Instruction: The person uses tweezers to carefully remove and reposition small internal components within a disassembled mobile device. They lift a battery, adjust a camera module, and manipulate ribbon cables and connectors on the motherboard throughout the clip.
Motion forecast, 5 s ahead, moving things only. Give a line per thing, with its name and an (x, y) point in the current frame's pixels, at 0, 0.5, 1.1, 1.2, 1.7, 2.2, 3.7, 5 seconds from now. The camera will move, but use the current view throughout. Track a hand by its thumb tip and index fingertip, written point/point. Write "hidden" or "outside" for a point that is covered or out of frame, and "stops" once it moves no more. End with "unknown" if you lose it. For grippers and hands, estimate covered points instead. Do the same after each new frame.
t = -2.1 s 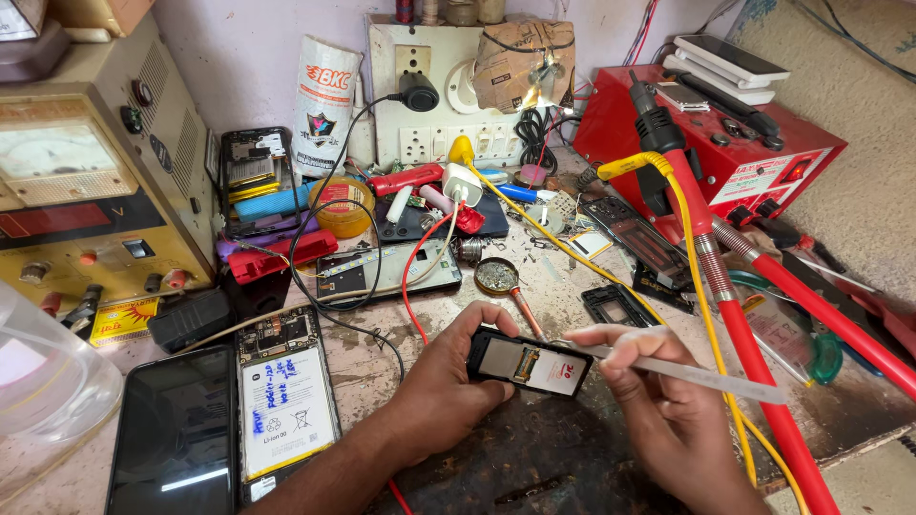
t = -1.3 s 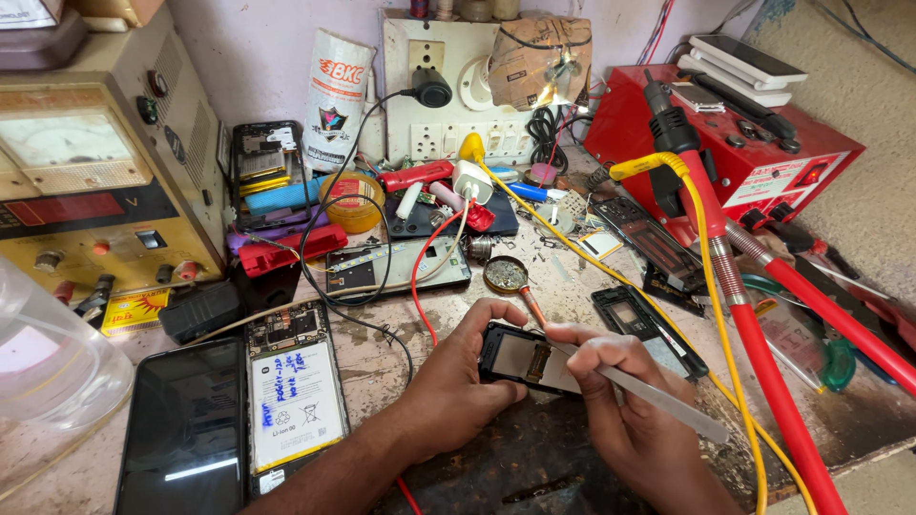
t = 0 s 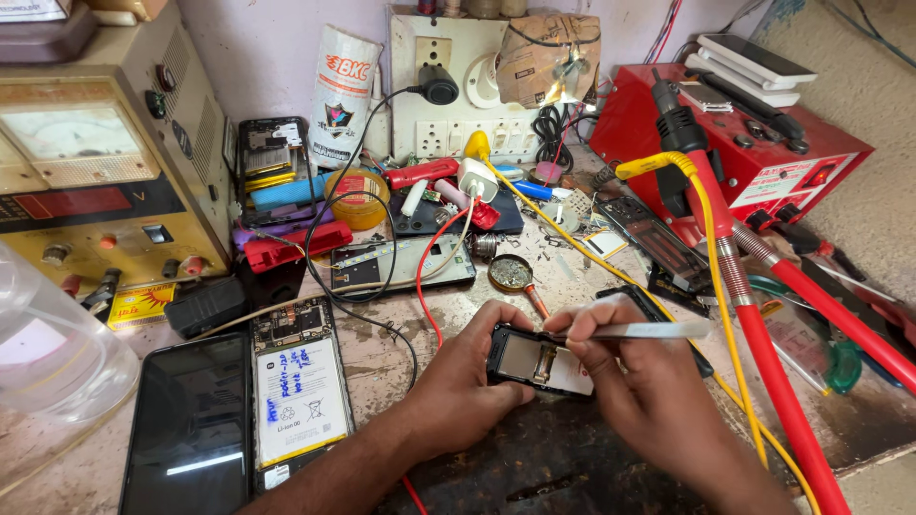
metal tweezers: (630, 330) (632, 286) (634, 289) (632, 284) (647, 315) (649, 356) (657, 323) (640, 314)
left hand: (531, 396)/(534, 335) (532, 398)/(536, 338) (534, 399)/(539, 338) (533, 399)/(539, 338) (534, 397)/(538, 335) (535, 375)/(533, 336) stops
right hand: (582, 346)/(578, 338) (591, 317)/(596, 306) (596, 315)/(597, 308) (596, 310)/(596, 302) (596, 339)/(600, 318) (598, 361)/(596, 355) (599, 344)/(610, 325) (588, 336)/(594, 322)

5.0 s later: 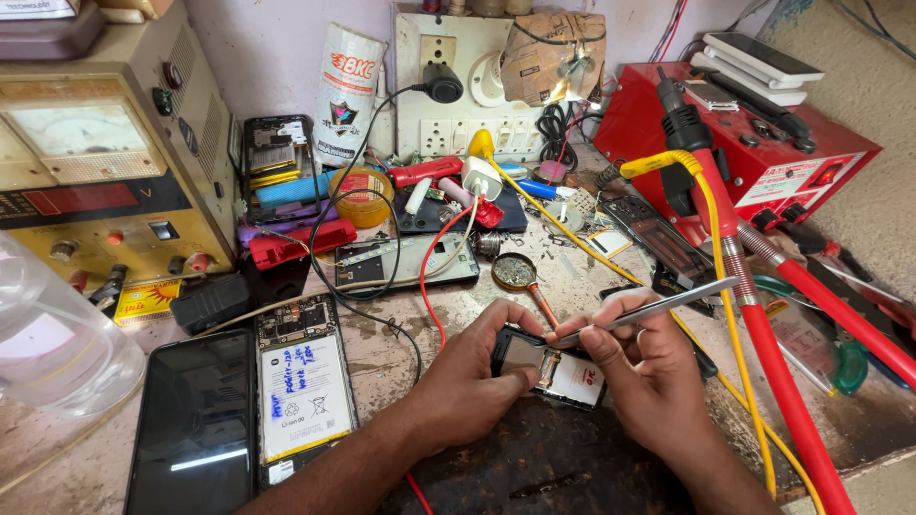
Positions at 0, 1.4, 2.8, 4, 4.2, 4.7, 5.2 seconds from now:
small black opened phone: (550, 369) (550, 371) (538, 354) (530, 354) (530, 352) (516, 353) (523, 359)
metal tweezers: (644, 312) (647, 326) (567, 381) (544, 377) (540, 360) (536, 378) (555, 385)
left hand: (539, 375)/(536, 339) (537, 378)/(536, 339) (532, 376)/(530, 326) (543, 383)/(531, 326) (531, 396)/(527, 333) (541, 396)/(528, 330) (539, 399)/(528, 333)
right hand: (591, 334)/(597, 320) (596, 349)/(603, 337) (538, 379)/(546, 362) (530, 382)/(532, 341) (522, 367)/(530, 326) (546, 387)/(526, 366) (560, 394)/(533, 378)

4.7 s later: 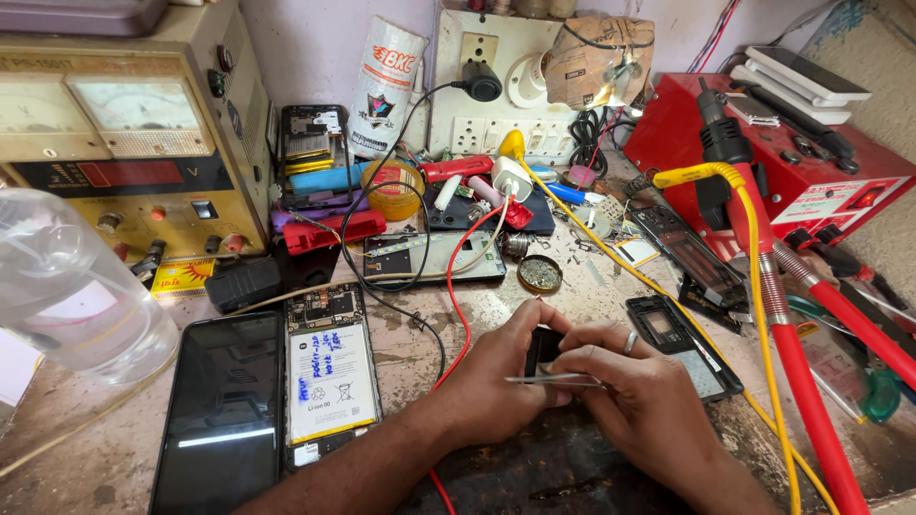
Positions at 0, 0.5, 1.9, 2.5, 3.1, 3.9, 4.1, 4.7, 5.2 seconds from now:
small black opened phone: (551, 353) (557, 361) (575, 361) (576, 361) (559, 361) (576, 371) (584, 384) (586, 393) (578, 384)
metal tweezers: (570, 381) (587, 390) (786, 314) (721, 402) (596, 379) (679, 265) (648, 270) (601, 289) (613, 303)
small orange screwdriver: (584, 310) (584, 310) (584, 310) (584, 310) (584, 310) (584, 310) (584, 310) (584, 310) (646, 307)
small grey padding sheet: (552, 367) (556, 374) (722, 363) (695, 442) stops
left hand: (574, 399)/(564, 332) (572, 401)/(564, 335) (565, 398)/(566, 335) (567, 395)/(570, 335) (566, 401)/(563, 337) (570, 404)/(569, 340) (563, 413)/(570, 350) (563, 422)/(574, 357) (563, 392)/(565, 351)
right hand: (578, 390)/(561, 367) (592, 398)/(566, 380) (735, 350)/(732, 348) (682, 431)/(723, 389) (570, 368)/(563, 339) (657, 279)/(681, 250) (659, 302)/(659, 264) (586, 314)/(593, 307) (650, 296)/(688, 226)

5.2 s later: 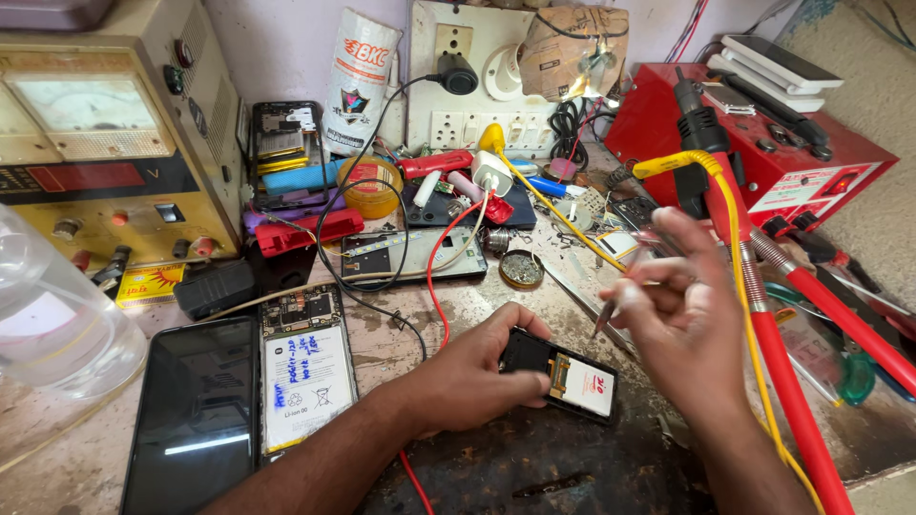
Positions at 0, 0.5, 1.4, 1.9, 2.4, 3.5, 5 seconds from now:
small black opened phone: (560, 376) (558, 374) (555, 373) (554, 372) (553, 368) (555, 370) (528, 366)
small orange screwdriver: (617, 298) (622, 330) (611, 332) (609, 326) (589, 323) (593, 324) (519, 340)
left hand: (545, 385)/(547, 344) (536, 366)/(546, 338) (533, 367)/(544, 340) (536, 367)/(542, 342) (536, 363)/(542, 338) (534, 366)/(542, 339) (538, 400)/(531, 317)
right hand: (629, 286)/(665, 216) (607, 346)/(673, 303) (576, 357)/(655, 304) (565, 351)/(642, 293) (569, 356)/(611, 291) (564, 365)/(625, 293) (543, 351)/(518, 291)

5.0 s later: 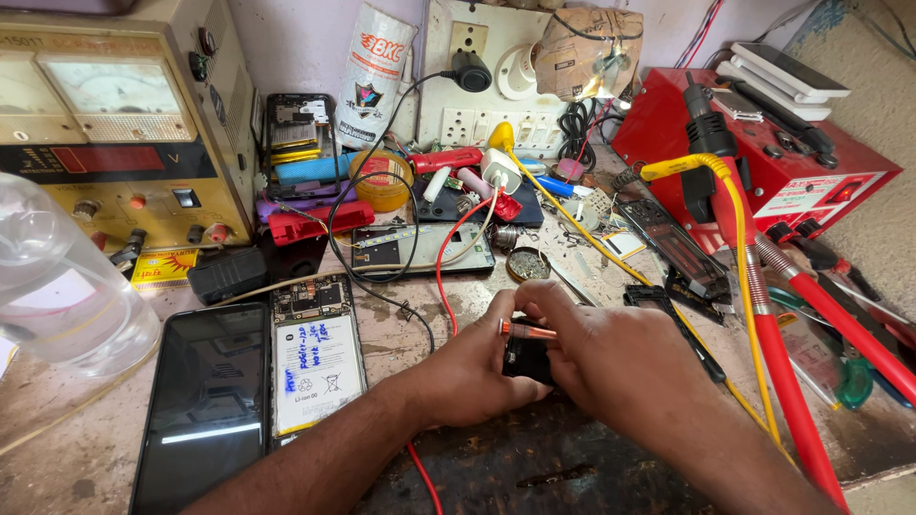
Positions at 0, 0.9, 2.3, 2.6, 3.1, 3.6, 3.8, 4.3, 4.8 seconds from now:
small black opened phone: (537, 359) (576, 370) (527, 341) (518, 338) (518, 341) (520, 345) (535, 349) (527, 344) (521, 343)
metal tweezers: (572, 283) hidden (673, 272) (679, 294) (635, 352) (631, 342) (650, 309) (691, 275) (681, 398)
small orange screwdriver: (532, 332) (579, 280) (595, 323) stops
left hand: (546, 393)/(541, 311) (554, 351)/(556, 318) (511, 297)/(551, 309) (500, 290)/(548, 311) (504, 301)/(551, 326) (511, 301)/(553, 327) (535, 307)/(561, 333) (523, 297)/(553, 328) (506, 291)/(545, 320)
right hand: (552, 344)/(529, 284) (573, 297)/(560, 261) (668, 287)/(653, 266) (657, 288)/(661, 283) (580, 335)/(600, 330) (573, 323)/(597, 322) (588, 314)/(618, 315) (611, 272)/(598, 263) (610, 375)/(609, 346)

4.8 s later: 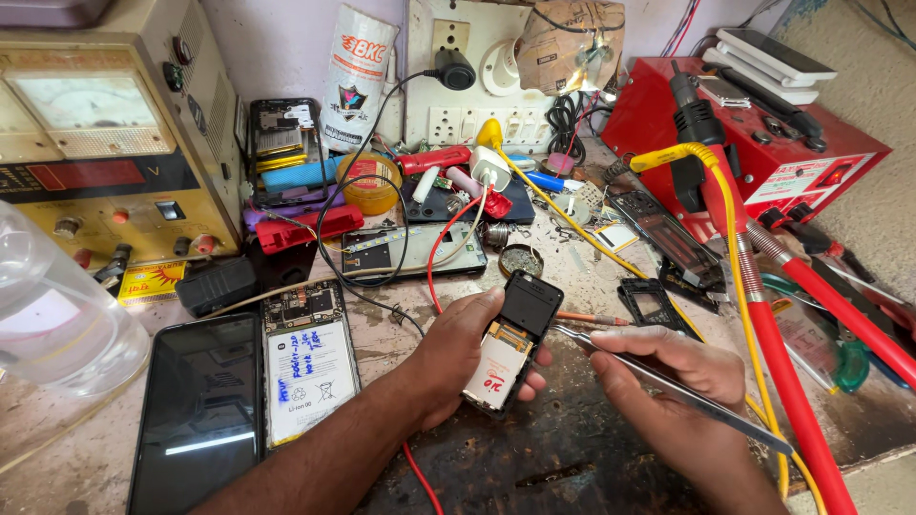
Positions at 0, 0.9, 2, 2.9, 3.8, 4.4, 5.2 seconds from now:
small black opened phone: (512, 340) (514, 342) (511, 324) (504, 336) (501, 335) (518, 314) (521, 308)
metal tweezers: (671, 388) (652, 380) (661, 376) (654, 388) (643, 367) (663, 377) (653, 426)
left hand: (494, 289)/(536, 316) (497, 288)/(540, 317) (483, 281)/(527, 287) (483, 291)/(523, 309) (493, 284)/(526, 309) (504, 288)/(526, 275) (517, 305)/(510, 282)
right hand: (601, 368)/(599, 339) (591, 361)/(581, 326) (583, 357)/(585, 331) (578, 376)/(574, 360) (582, 365)/(576, 349) (587, 358)/(589, 334) (566, 368)/(577, 348)

